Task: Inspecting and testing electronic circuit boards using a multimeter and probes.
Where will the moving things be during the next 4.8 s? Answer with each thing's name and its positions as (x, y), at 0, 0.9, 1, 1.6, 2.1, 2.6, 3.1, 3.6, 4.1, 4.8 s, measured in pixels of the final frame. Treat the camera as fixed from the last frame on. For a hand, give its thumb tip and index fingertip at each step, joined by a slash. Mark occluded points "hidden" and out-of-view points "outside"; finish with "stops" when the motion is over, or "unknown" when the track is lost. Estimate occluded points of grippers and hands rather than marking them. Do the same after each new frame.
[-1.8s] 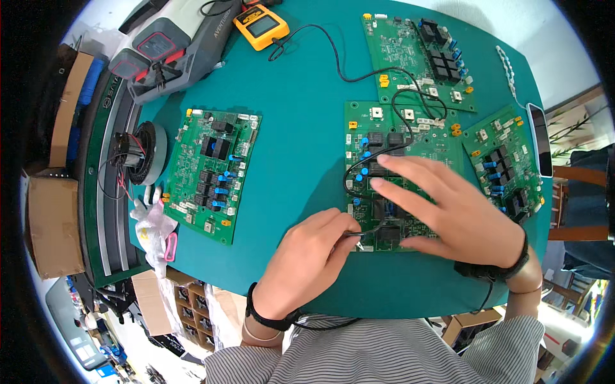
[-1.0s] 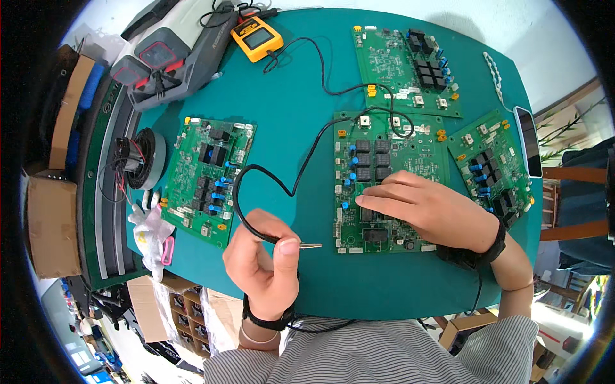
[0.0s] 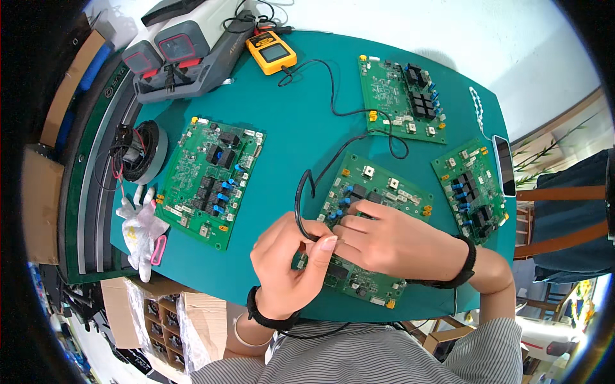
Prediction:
green circuit board with black relays: (365, 230) (387, 230) (386, 229) (385, 230) (384, 229) (383, 229) (384, 229) stops
black multimeter lead with metal clip probe: (323, 240) (312, 251) (316, 253) (322, 236) (320, 238) (304, 241) (313, 250) (313, 242) (308, 248) (315, 245)
left hand: (332, 230)/(322, 235) (302, 237)/(300, 237) (313, 244)/(309, 242) (328, 230)/(322, 232) (332, 231)/(320, 243) (303, 228)/(304, 236) (303, 244)/(319, 237) (295, 240)/(319, 227) (294, 241)/(309, 233) (296, 221)/(304, 209)
right hand: (357, 251)/(348, 244) (378, 229)/(385, 212) (375, 227)/(384, 208) (368, 228)/(381, 205) (370, 229)/(382, 203) (370, 228)/(382, 202) (370, 226)/(380, 200) (368, 227)/(378, 198) (367, 228)/(378, 199) (318, 320)/(306, 308)

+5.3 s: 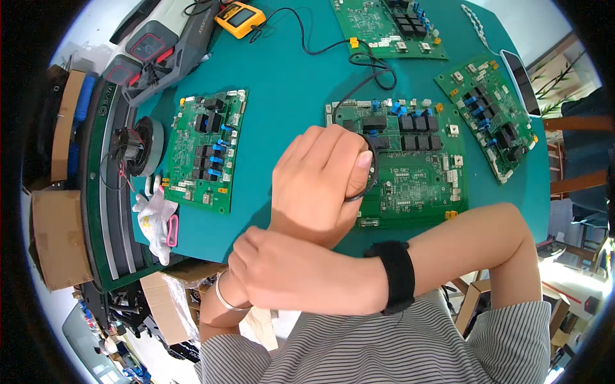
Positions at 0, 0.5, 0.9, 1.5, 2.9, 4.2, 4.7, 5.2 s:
black multimeter lead with metal clip probe: (361, 193) (340, 175) (357, 179) (359, 169) (346, 172) (303, 133) (300, 152) (301, 169)
left hand: (367, 154)/(358, 157) (353, 139)/(344, 140) (359, 147)/(353, 145) (367, 145)/(353, 142) (341, 146)/(331, 145) (299, 107)/(292, 119) (304, 124)/(297, 133) (296, 139)/(294, 142)
right hand: (263, 275)/(263, 264) (264, 258)/(249, 245) (280, 255)/(260, 243) (277, 252)/(252, 240) (263, 251)/(249, 230) (271, 258)/(265, 234) (281, 260)/(279, 244) (282, 256)/(280, 238)

